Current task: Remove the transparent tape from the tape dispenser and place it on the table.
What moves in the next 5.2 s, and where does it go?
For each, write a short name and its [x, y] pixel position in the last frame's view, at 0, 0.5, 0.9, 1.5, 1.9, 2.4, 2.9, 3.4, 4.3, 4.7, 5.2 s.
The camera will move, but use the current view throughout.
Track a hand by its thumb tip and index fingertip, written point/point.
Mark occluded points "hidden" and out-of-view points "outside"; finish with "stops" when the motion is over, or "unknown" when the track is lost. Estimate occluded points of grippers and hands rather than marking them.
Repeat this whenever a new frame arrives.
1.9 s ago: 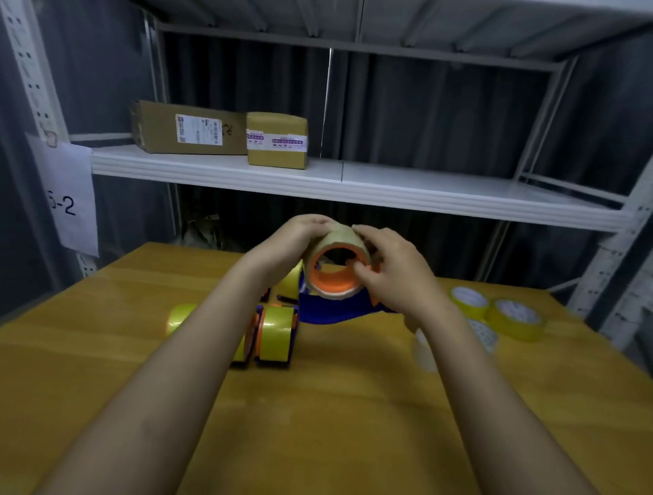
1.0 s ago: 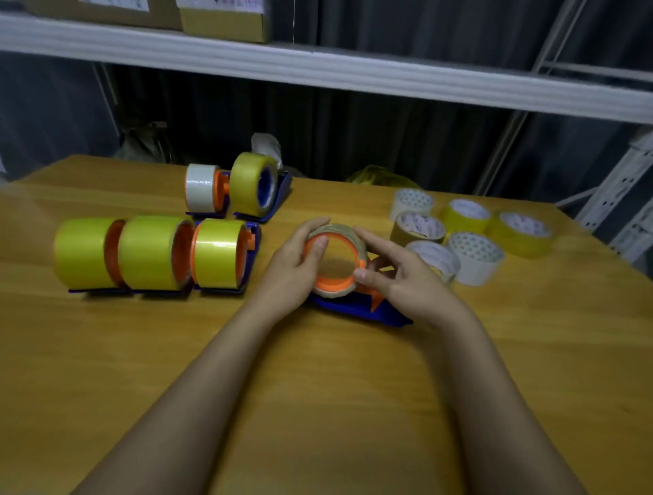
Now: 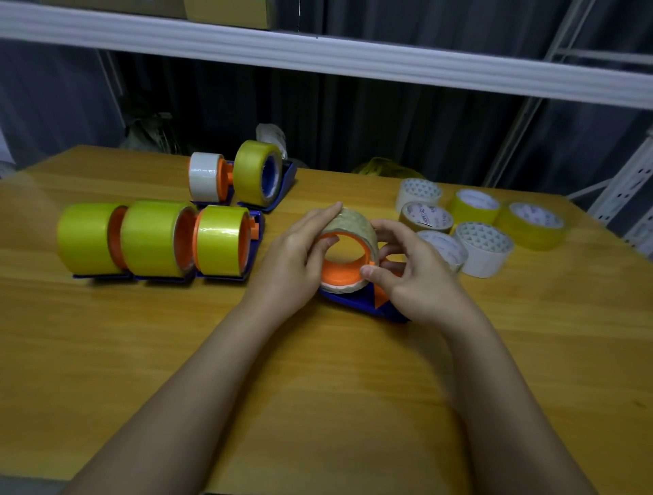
blue and orange tape dispenser: [357, 283] [349, 279] [348, 279] [346, 277] [342, 273] [347, 269] [352, 267] [352, 261] [337, 246] [328, 279] [342, 282]
transparent tape roll: [347, 251] [344, 248] [343, 248] [340, 243] [336, 243] [344, 243] [344, 245] [345, 237] [333, 215] [319, 231] [332, 232]
left hand: [330, 236]/[340, 195] [326, 234]/[338, 194] [324, 234]/[336, 195] [313, 233]/[326, 193] [318, 223]/[321, 192] [323, 237]/[309, 195] [324, 244]/[312, 195] [321, 236]/[317, 187] [297, 214]/[299, 166] [291, 203]/[303, 186] [345, 205]/[326, 175]
right hand: [357, 264]/[362, 218] [350, 262]/[363, 216] [347, 259]/[361, 215] [346, 255]/[357, 216] [347, 244]/[362, 203] [359, 246]/[368, 212] [367, 245]/[370, 211] [365, 241]/[369, 208] [348, 226]/[366, 195] [338, 241]/[329, 230] [354, 216]/[345, 230]

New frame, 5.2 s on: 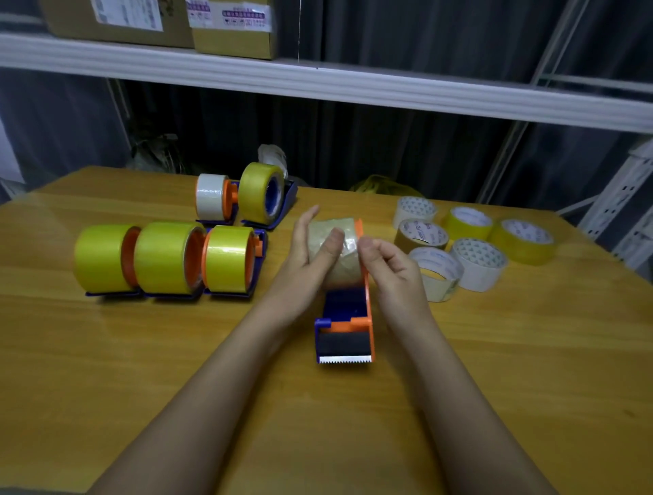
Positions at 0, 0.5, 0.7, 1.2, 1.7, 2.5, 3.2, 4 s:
blue and orange tape dispenser: [345, 298] [348, 300] [352, 303] [353, 305] [348, 301] [357, 304] [356, 316] [353, 307]
transparent tape roll: [335, 251] [354, 251] [353, 255] [353, 256] [348, 256] [360, 261] [355, 272] [350, 263]
left hand: [347, 226]/[329, 197] [367, 249]/[351, 195] [355, 242]/[350, 207] [349, 233]/[347, 211] [333, 209]/[346, 217] [371, 259]/[362, 205] [369, 275]/[354, 233] [355, 239]/[350, 227]
right hand: [355, 236]/[347, 249] [390, 214]/[348, 219] [395, 227]/[357, 232] [390, 225]/[351, 234] [383, 231]/[362, 219] [389, 224]/[337, 244] [379, 234]/[340, 255] [382, 227]/[349, 243]

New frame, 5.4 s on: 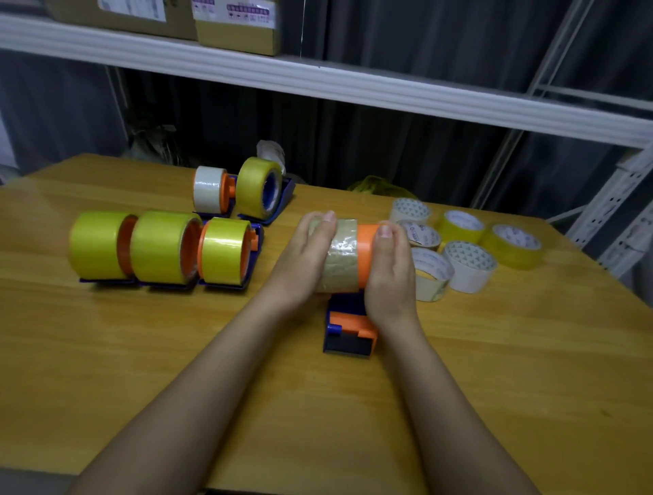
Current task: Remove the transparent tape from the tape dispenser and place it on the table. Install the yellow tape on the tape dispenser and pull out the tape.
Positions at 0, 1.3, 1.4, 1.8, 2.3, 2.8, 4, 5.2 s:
blue and orange tape dispenser: [355, 291] [402, 275] [404, 277] [402, 277] [381, 289] [363, 251] [393, 185] [337, 255]
transparent tape roll: [335, 255] [327, 239] [334, 233] [344, 223] [337, 226] stops
yellow tape roll: [461, 228] [461, 228] [461, 228] [461, 228] [461, 228] [461, 228] [453, 212] [374, 244]
left hand: [338, 214]/[341, 224] [341, 223]/[309, 202] [352, 221]/[321, 198] [363, 226]/[355, 195] [424, 203]/[432, 225] [390, 169]/[372, 192] [396, 142]/[395, 150] [321, 212]/[336, 214]
right hand: [383, 226]/[367, 225] [461, 224]/[428, 223] [464, 226]/[428, 224] [467, 232]/[432, 222] [426, 215]/[403, 215] [424, 225]/[409, 226] [465, 217]/[456, 218] [382, 232]/[381, 231]

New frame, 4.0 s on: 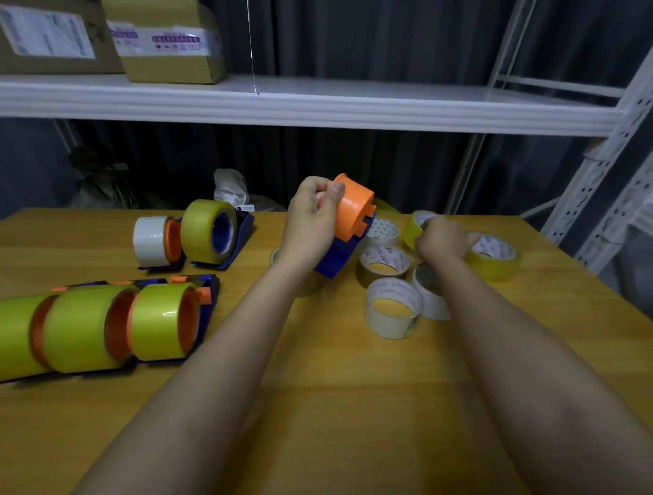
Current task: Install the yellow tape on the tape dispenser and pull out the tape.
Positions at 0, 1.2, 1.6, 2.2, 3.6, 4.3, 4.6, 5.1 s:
blue and orange tape dispenser: [342, 225] [278, 325] [277, 357] [283, 361] [296, 352] [276, 362] [277, 353] [270, 358]
yellow tape roll: [420, 231] [314, 314] [301, 328] [295, 336] [302, 347] [270, 349] [282, 349] [266, 348]
left hand: [338, 178]/[339, 187] [253, 280]/[273, 277] [277, 310]/[301, 289] [277, 301]/[305, 296] [289, 300]/[317, 299] [262, 317]/[289, 323] [275, 340]/[307, 318] [262, 319]/[283, 325]
right hand: [433, 235]/[424, 237] [320, 301]/[326, 290] [297, 313]/[318, 264] [289, 321]/[310, 271] [299, 304]/[302, 279] [261, 367]/[277, 299] [292, 319]/[286, 296] [265, 349]/[283, 286]

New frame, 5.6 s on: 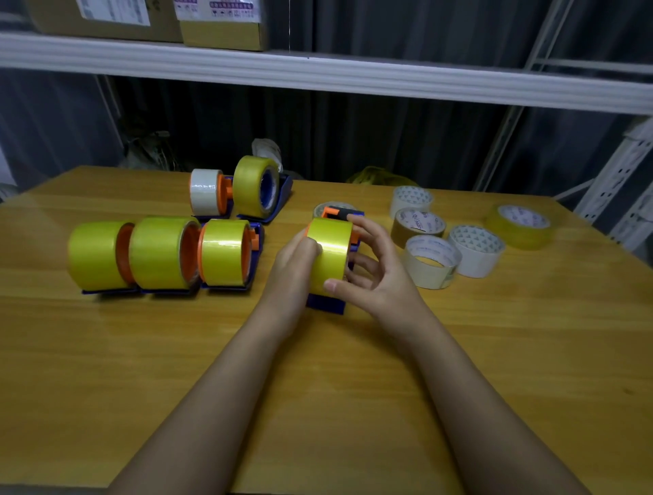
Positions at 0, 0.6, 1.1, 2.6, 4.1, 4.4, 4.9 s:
yellow tape roll: [329, 257] [328, 261] [325, 258] [341, 258] [345, 274] stops
left hand: [321, 237]/[352, 235] [318, 240]/[339, 244] [319, 239]/[342, 245] [356, 263]/[356, 230] [365, 279]/[350, 283] [369, 286]/[353, 282] [366, 280]/[351, 280]
right hand: [323, 284]/[344, 216] [327, 282]/[342, 221] [323, 283]/[343, 218] [362, 244]/[358, 226] [366, 250]/[360, 244] stops

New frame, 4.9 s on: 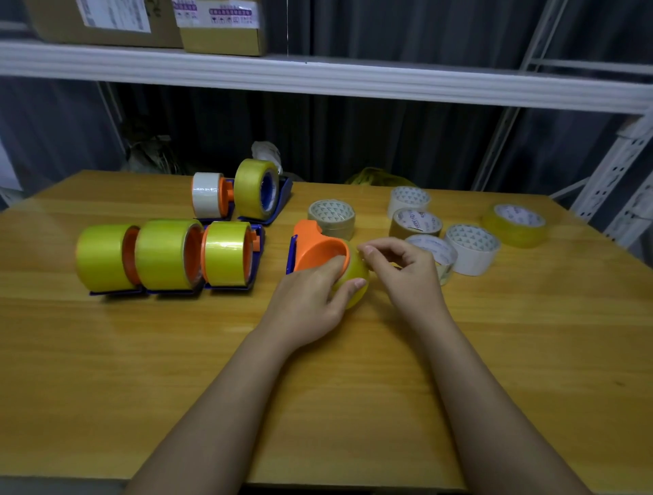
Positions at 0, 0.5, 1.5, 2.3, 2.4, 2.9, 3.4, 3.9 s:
blue and orange tape dispenser: [318, 262] [313, 260] [311, 258] [311, 258] [310, 258] [320, 261] [321, 262] [334, 274]
left hand: [364, 278]/[350, 278] [360, 277]/[347, 275] [360, 274]/[346, 272] [354, 260]/[342, 268] [353, 259]/[342, 264] [360, 267]/[345, 278] [355, 259]/[343, 273] [355, 252]/[327, 289]
right hand: [363, 249]/[358, 245] [357, 257]/[354, 254] [354, 254]/[353, 254] [355, 250]/[354, 245] [351, 251]/[350, 244] [371, 246]/[368, 250] [358, 246]/[359, 252] [374, 244]/[375, 247]

